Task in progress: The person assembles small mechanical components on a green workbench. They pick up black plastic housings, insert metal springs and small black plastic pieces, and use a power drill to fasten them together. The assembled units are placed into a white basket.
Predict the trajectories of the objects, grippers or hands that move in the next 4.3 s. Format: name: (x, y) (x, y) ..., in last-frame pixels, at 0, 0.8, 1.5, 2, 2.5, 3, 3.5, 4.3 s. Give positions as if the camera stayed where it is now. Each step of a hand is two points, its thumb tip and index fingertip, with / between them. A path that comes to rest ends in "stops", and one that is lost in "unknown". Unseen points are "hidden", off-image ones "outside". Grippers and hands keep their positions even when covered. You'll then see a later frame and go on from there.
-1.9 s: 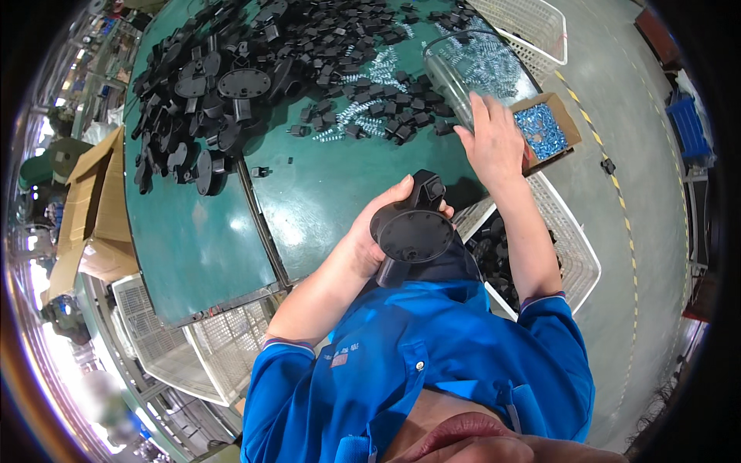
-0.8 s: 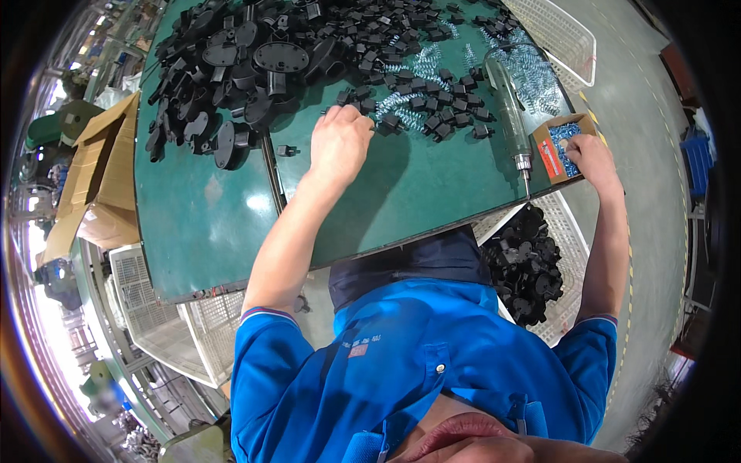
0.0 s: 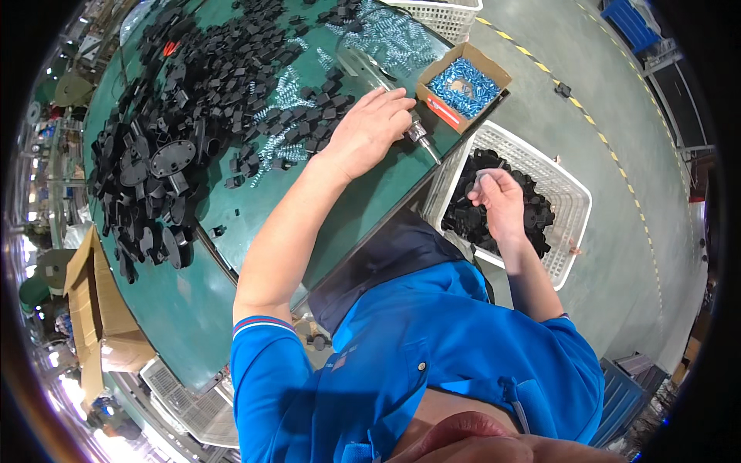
electric screwdriver: (380, 83) (390, 94) (382, 99) stops
black oval plastic housing: (171, 159) (171, 159) (171, 159) (171, 159) (171, 159) (171, 159) (171, 159) (251, 248)
small black plastic block: hidden hidden hidden (338, 198) (363, 197) (352, 217) (303, 230) (356, 184)
metal coil spring: hidden hidden (315, 210) (328, 212) (350, 208) hidden hidden (347, 197)
left hand: (401, 134)/(402, 123) (424, 145)/(424, 136) (320, 216)/(320, 193) (322, 219)/(319, 213) (345, 215)/(341, 207) (336, 221)/(346, 215) (281, 233)/(288, 223) (255, 279)/(249, 268)
right hand: (484, 176)/(477, 175) (459, 177)/(461, 171) (362, 103)/(357, 92) (341, 208)/(330, 188) (364, 207)/(355, 189) (358, 237)/(348, 191) (305, 237)/(298, 221) (358, 193)/(355, 174)

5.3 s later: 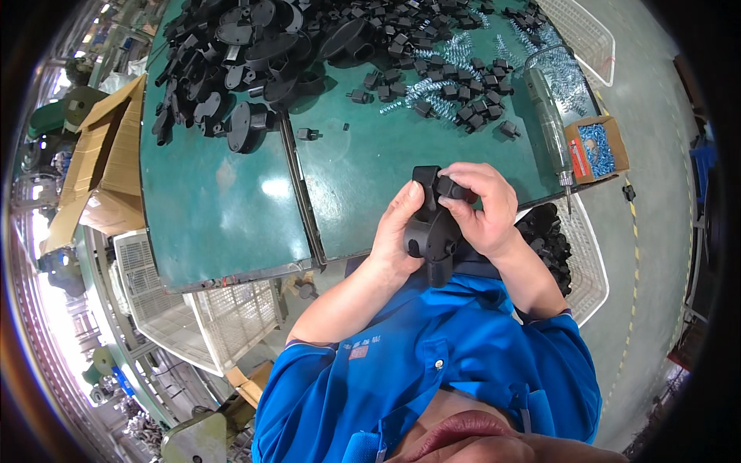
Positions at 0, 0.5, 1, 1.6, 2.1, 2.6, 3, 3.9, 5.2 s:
electric screwdriver: (549, 122) (549, 122) (549, 122) (549, 122) (542, 99) (538, 136) (524, 127) (517, 125) (538, 112)
black oval plastic housing: (432, 229) (418, 227) (425, 225) (424, 180) (426, 180) (440, 184) (443, 184) (444, 178) hidden
left hand: (413, 185)/(438, 178) (427, 209)/(426, 179) (436, 203)/(437, 173) (431, 195)/(435, 167) (434, 196)/(437, 167) (440, 197)/(443, 171) (442, 197)/(443, 172) (448, 194)/(442, 173) (564, 275)/(571, 244)
right hand: (440, 198)/(457, 176) (449, 209)/(452, 185) (450, 199)/(457, 180) (487, 160)/(507, 153) (538, 131)/(556, 107) (496, 169)/(514, 118) (484, 155)/(503, 110) (435, 164)/(459, 98) (588, 144)/(593, 140)

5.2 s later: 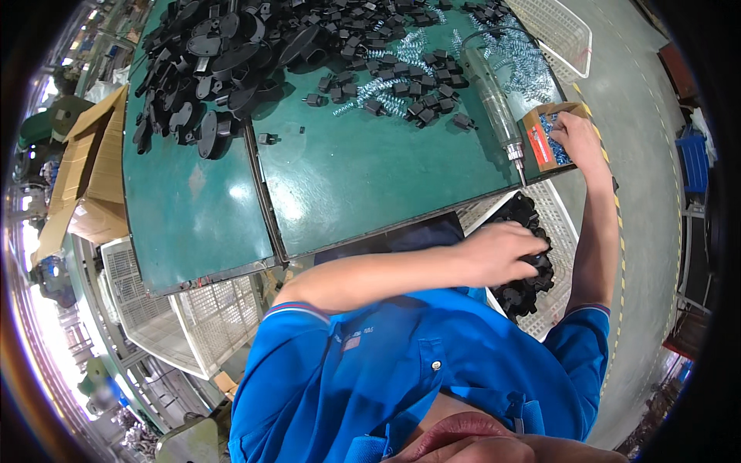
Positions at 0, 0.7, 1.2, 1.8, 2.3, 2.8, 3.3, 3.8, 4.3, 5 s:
small black plastic block: hidden hidden hidden hidden hidden hidden (415, 87) (402, 184) (414, 188) (389, 184)
metal coil spring: hidden hidden hidden hidden hidden (469, 178) (355, 172) (395, 185) (386, 187) (373, 190)
small blue screw: hidden (544, 186) (522, 211) (520, 210) (515, 194) hidden hidden hidden hidden hidden
left hand: (530, 266)/(537, 234) (420, 118)/(424, 99) (423, 103)/(426, 90) (484, 151)/(495, 142) (494, 153)/(502, 143) (463, 184)/(463, 167) (347, 175)/(352, 163) (389, 184)/(387, 178) (393, 191)/(396, 181) (299, 151)/(288, 128)
right hand: (556, 132)/(561, 129) (545, 190)/(545, 184) (522, 212)/(522, 212) (522, 217)/(518, 209) (514, 197)/(515, 190) (511, 168)/(525, 157) (410, 104)/(417, 90) (407, 194)/(402, 171) (413, 218)/(421, 160) (384, 196)/(384, 177)

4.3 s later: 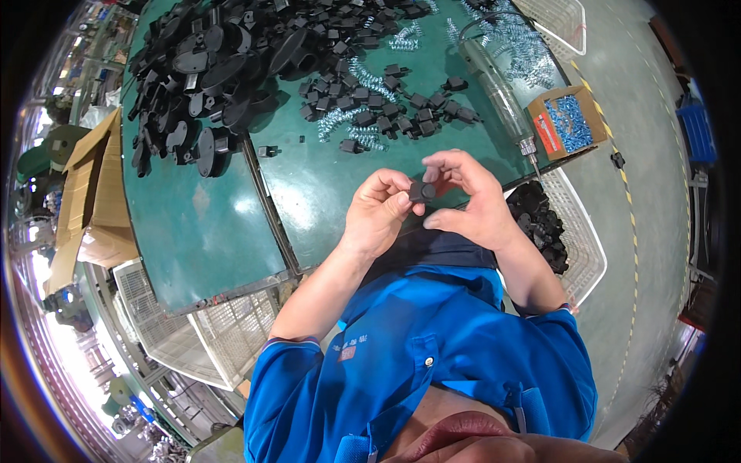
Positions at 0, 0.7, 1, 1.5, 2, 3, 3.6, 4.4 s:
electric screwdriver: (498, 93) (498, 93) (498, 93) (498, 93) (498, 93) (498, 93) (498, 93) (491, 77)
black oval plastic housing: (213, 152) (213, 152) (213, 152) (251, 187) (272, 195) (356, 240) (379, 222) (387, 193)
small black plastic block: (423, 192) (397, 190) (414, 185) (429, 183) (416, 191) (379, 202) hidden hidden
metal coil spring: (394, 192) (381, 197) (398, 193) (414, 189) hidden hidden hidden hidden
left hand: (402, 196)/(404, 185) (301, 160)/(287, 139) (271, 142)/(269, 120) (260, 225)/(260, 205) (289, 194)/(263, 172) (357, 219)/(360, 187) (397, 216)/(393, 189) (404, 203)/(401, 177)
right hand: (425, 223)/(428, 163) (393, 203)/(391, 183) (407, 198)/(408, 179) (421, 196)/(424, 177) (412, 200)/(414, 182) (386, 215)/(385, 190) (412, 206)/(415, 194) (489, 94)/(506, 74)

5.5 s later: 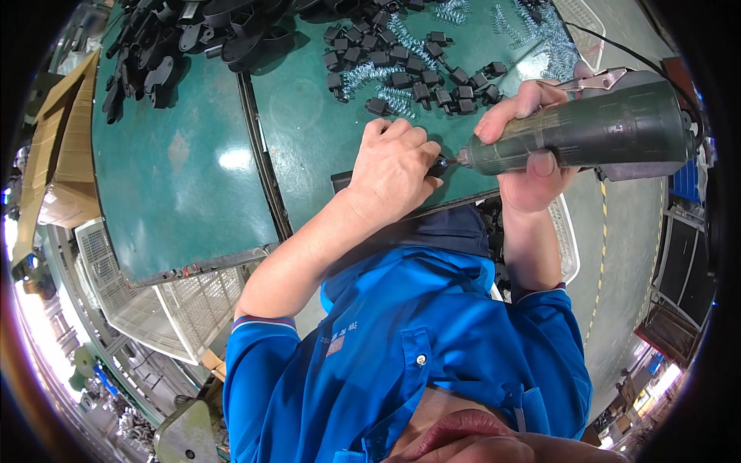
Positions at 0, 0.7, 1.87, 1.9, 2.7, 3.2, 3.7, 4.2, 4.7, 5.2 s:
electric screwdriver: (579, 133) (565, 134) (532, 83) stops
small black plastic block: hidden hidden hidden hidden hidden hidden hidden (473, 158) (422, 156) (364, 155)
metal coil spring: hidden hidden hidden hidden (407, 121) (376, 128) (374, 132) (393, 148) (360, 146) (334, 129)
left hand: (429, 182)/(432, 155) (434, 181)/(429, 161) (563, 244)/(548, 227) (563, 252)/(552, 227) (398, 126)/(408, 110) (356, 132)/(371, 117) (356, 138)/(370, 122) (368, 157)/(385, 134) (345, 119)/(349, 111) (339, 99)/(343, 115)
right hand: (526, 162)/(537, 81) (450, 176)/(485, 88) (590, 102)/(595, 99) (590, 109)/(594, 105) (594, 119)/(596, 115) (541, 186)/(546, 181) (544, 175)/(548, 174) (469, 161)/(477, 151) (373, 143)/(379, 127) (365, 130)/(355, 117)

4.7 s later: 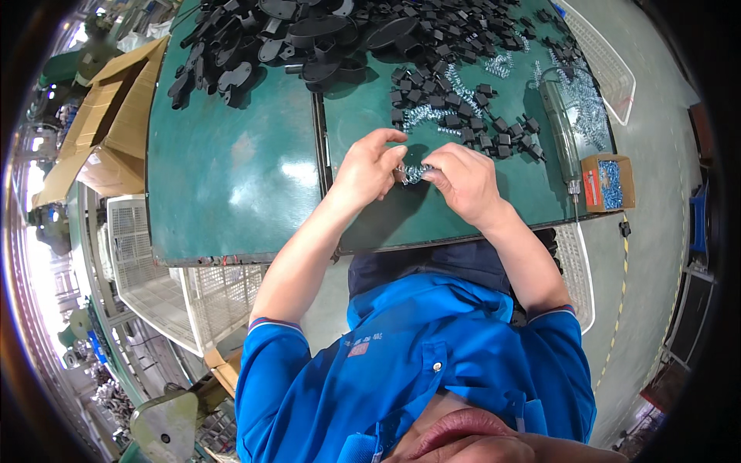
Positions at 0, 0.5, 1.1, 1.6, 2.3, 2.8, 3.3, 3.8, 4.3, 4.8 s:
small black plastic block: (463, 189) (416, 182) stops
small black plastic block: hidden hidden hidden hidden hidden hidden (455, 144) (478, 180) (481, 177) (449, 183)
metal coil spring: (412, 174) (393, 156) (420, 139) (410, 170) (396, 212) (388, 182) (422, 176) (462, 170) (461, 176) hidden
metal coil spring: hidden hidden hidden (436, 136) (430, 204) hidden hidden hidden hidden hidden
left hand: (403, 149)/(406, 143) (399, 131)/(400, 146) (413, 132)/(415, 135) (406, 137)/(387, 120) (392, 201)/(385, 223) (384, 188)/(383, 177) (444, 171)/(443, 164) (453, 169)/(456, 162) (447, 175)/(452, 171) (430, 167)/(441, 187)
right hand: (425, 172)/(431, 159) (420, 160)/(414, 148) (439, 141)/(437, 119) (461, 145)/(460, 121) (446, 214)/(440, 205) (392, 122)/(406, 111) (453, 156)/(462, 136) (479, 191)/(492, 173) (478, 191)/(488, 172) (460, 200)/(466, 159)

